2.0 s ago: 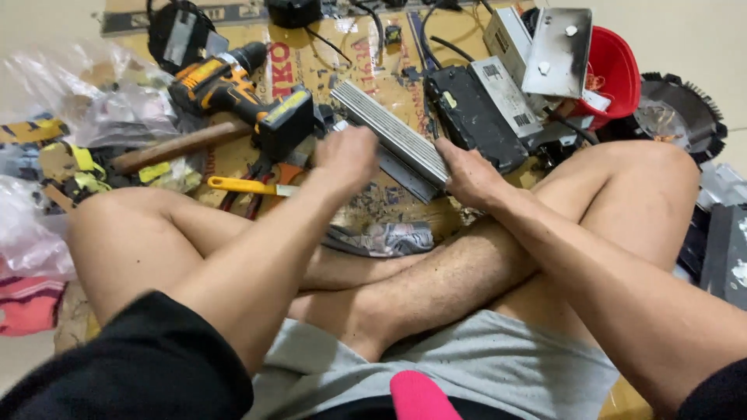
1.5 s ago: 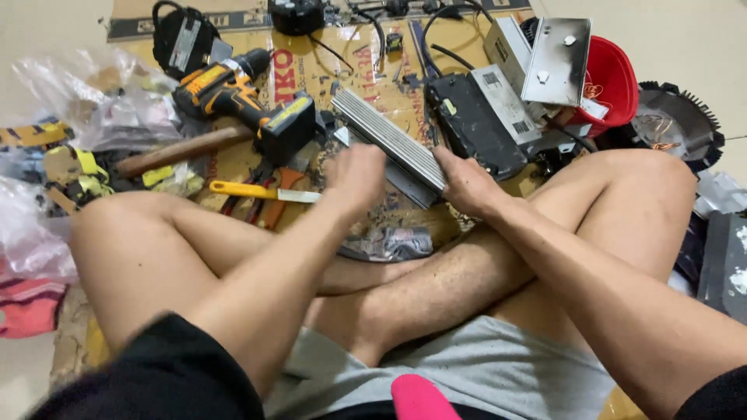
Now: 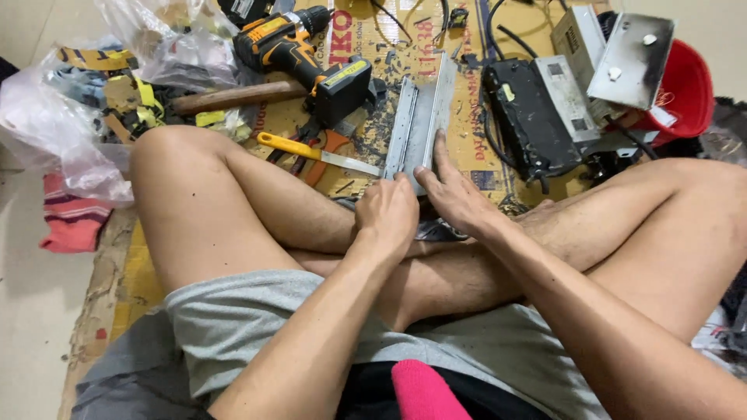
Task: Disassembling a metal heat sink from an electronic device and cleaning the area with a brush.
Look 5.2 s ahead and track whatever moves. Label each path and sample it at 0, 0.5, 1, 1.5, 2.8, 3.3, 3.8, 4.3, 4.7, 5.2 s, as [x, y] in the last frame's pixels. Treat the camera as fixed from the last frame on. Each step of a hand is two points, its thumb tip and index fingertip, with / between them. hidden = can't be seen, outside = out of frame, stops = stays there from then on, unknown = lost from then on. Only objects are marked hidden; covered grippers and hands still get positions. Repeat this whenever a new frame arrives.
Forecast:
finned aluminum heat sink: [420, 123] [418, 121] [413, 122] [415, 116] [453, 127] [450, 122] [436, 140] [431, 150] [429, 163] [427, 166]
small screwdriver: hidden hidden hidden hidden hidden hidden [403, 165] [397, 198] hidden hidden
left hand: [403, 193]/[399, 191] [399, 200]/[396, 191] [397, 204]/[396, 196] [398, 164]/[391, 169] [419, 136]/[416, 144] [420, 106]/[415, 113] [403, 171]/[400, 168] [407, 205]/[404, 190] [384, 185]/[381, 185] [377, 167]/[374, 169]
right hand: [415, 168]/[437, 132] [402, 165]/[425, 124] [407, 163]/[426, 128] [405, 165]/[426, 126] [484, 161]/[492, 148] [474, 160]/[480, 148] [469, 181]/[476, 162] [489, 173]/[488, 149] [457, 181]/[469, 163] [467, 184]/[470, 169]

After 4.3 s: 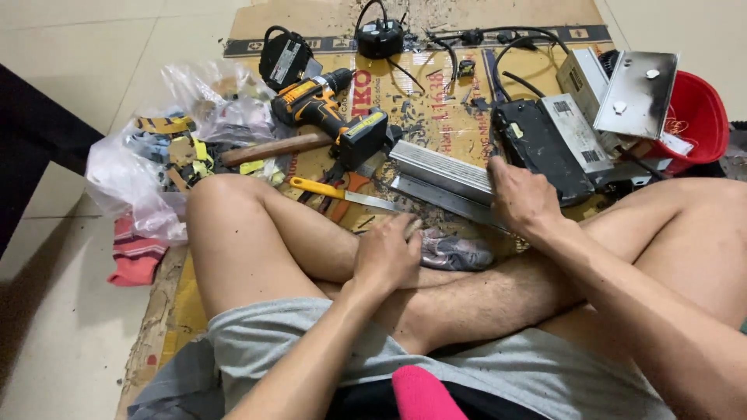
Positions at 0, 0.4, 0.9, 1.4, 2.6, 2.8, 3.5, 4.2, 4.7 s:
finned aluminum heat sink: [442, 183] [440, 196] stops
small screwdriver: [411, 228] hidden hidden hidden [390, 202] [392, 198] hidden hidden hidden
left hand: [420, 234]/[417, 221] [399, 217]/[397, 216] [392, 200]/[390, 202] [394, 214]/[394, 213] [392, 211]/[393, 212] [395, 216]/[397, 218] [394, 217]/[398, 221] [393, 212]/[393, 216] [430, 237]/[430, 236]
right hand: [499, 202]/[496, 180] [468, 211]/[479, 194] [479, 213]/[481, 200] [480, 214]/[482, 200] [480, 214]/[481, 198] [477, 212]/[480, 198] stops

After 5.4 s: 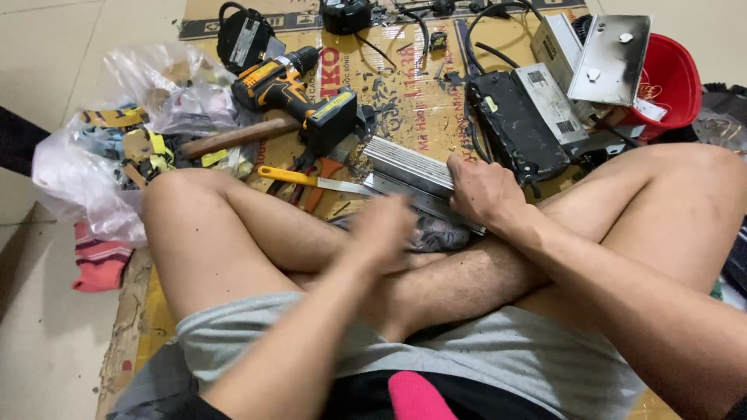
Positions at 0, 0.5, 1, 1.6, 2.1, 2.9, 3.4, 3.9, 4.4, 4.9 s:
left hand: [411, 223]/[412, 225] [386, 210]/[386, 210] [363, 190]/[364, 196] [404, 212]/[409, 208] [414, 223]/[419, 218] [387, 197]/[388, 200] [465, 222]/[467, 229] [400, 210]/[401, 212] [420, 215]/[422, 223] [403, 210]/[406, 215]
right hand: [455, 194]/[459, 179] [455, 193]/[460, 177] [454, 190]/[459, 175] [454, 185]/[463, 174] [455, 185]/[461, 173] [454, 187]/[460, 175] [456, 186]/[460, 170] [452, 180]/[460, 169] [473, 184]/[467, 165] [474, 184]/[470, 166]

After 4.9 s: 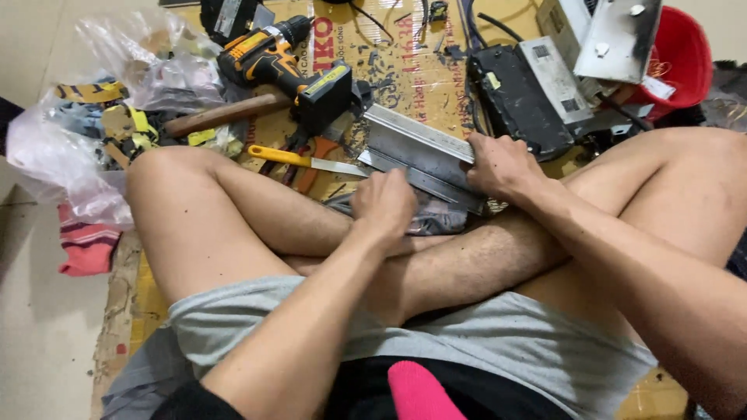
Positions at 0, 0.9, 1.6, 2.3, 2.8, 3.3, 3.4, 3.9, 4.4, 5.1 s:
finned aluminum heat sink: [420, 154] [414, 132] [423, 132] [415, 137] [402, 137] [405, 135] [403, 135] [404, 132] [459, 113] [442, 111]
left hand: [398, 194]/[401, 198] [435, 196]/[436, 205] [441, 201]/[440, 209] [442, 214]/[442, 222] [412, 213]/[408, 211] [420, 182]/[417, 188] [411, 180]/[412, 186] [424, 210]/[420, 212] [425, 212]/[429, 201] [421, 206]/[421, 189]
right hand: [472, 166]/[468, 148] [462, 158]/[463, 147] [460, 155]/[468, 148] [452, 157]/[466, 150] [449, 174]/[455, 157] [435, 178]/[446, 160] [432, 175]/[447, 159] [438, 173]/[453, 157] [438, 133]/[484, 94] [425, 135]/[454, 90]

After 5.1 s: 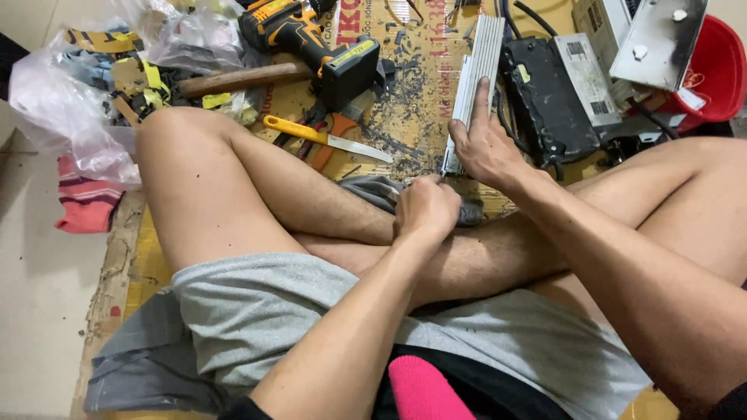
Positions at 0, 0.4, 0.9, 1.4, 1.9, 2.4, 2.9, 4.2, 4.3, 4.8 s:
finned aluminum heat sink: [474, 96] [471, 90] [472, 87] [471, 81] [469, 84] [469, 84] [507, 85] [540, 46] [556, 44] [569, 6]
small screwdriver: [440, 181] [433, 172] hidden hidden hidden hidden [416, 158] [422, 160] [425, 156] [423, 152]
left hand: [441, 193]/[440, 176] [437, 178]/[445, 176] [441, 194]/[448, 190] [444, 190]/[448, 182] [444, 177]/[446, 177] [439, 190]/[443, 184] [417, 168]/[413, 158] [410, 163]/[407, 156] stops
right hand: [453, 120]/[488, 75] [451, 119]/[479, 74] [451, 116]/[481, 73] [452, 113]/[479, 67] [453, 113]/[479, 73] [449, 116]/[475, 70] [516, 128]/[533, 106] [557, 72]/[553, 72] [565, 62]/[556, 70] [599, 29]/[600, 30]

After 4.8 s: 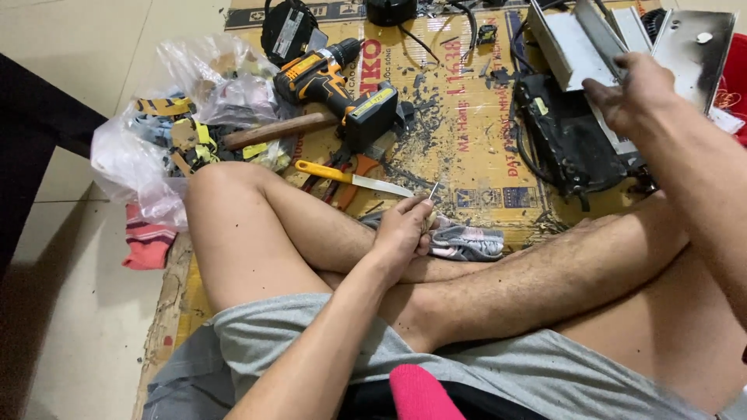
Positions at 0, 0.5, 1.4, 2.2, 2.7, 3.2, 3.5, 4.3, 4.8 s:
finned aluminum heat sink: [579, 44] [573, 60] stops
small screwdriver: [430, 204] [388, 182] hidden hidden [295, 183] [295, 183] [295, 183] hidden hidden
orange-handled paintbrush: [360, 173] [360, 173] [360, 173] [357, 181] [413, 165] [465, 150] [414, 169] [466, 102] [452, 163]
yellow-handled knife: [353, 178] [353, 178] [307, 160] stops
left hand: [430, 202]/[426, 194] [384, 197]/[389, 179] [331, 175]/[328, 171] [365, 185]/[347, 190] [428, 161]/[407, 166] [349, 149]/[357, 159] [333, 154]/[344, 158] [338, 155]/[348, 157] [340, 157]/[350, 159]
right hand: [613, 62]/[617, 61] [457, 196]/[459, 188] [441, 228]/[445, 238] [446, 222]/[448, 218] [420, 179]/[413, 156] [448, 150]/[457, 151] [408, 170]/[417, 169] [446, 99]/[469, 107] [433, 160]/[440, 169]

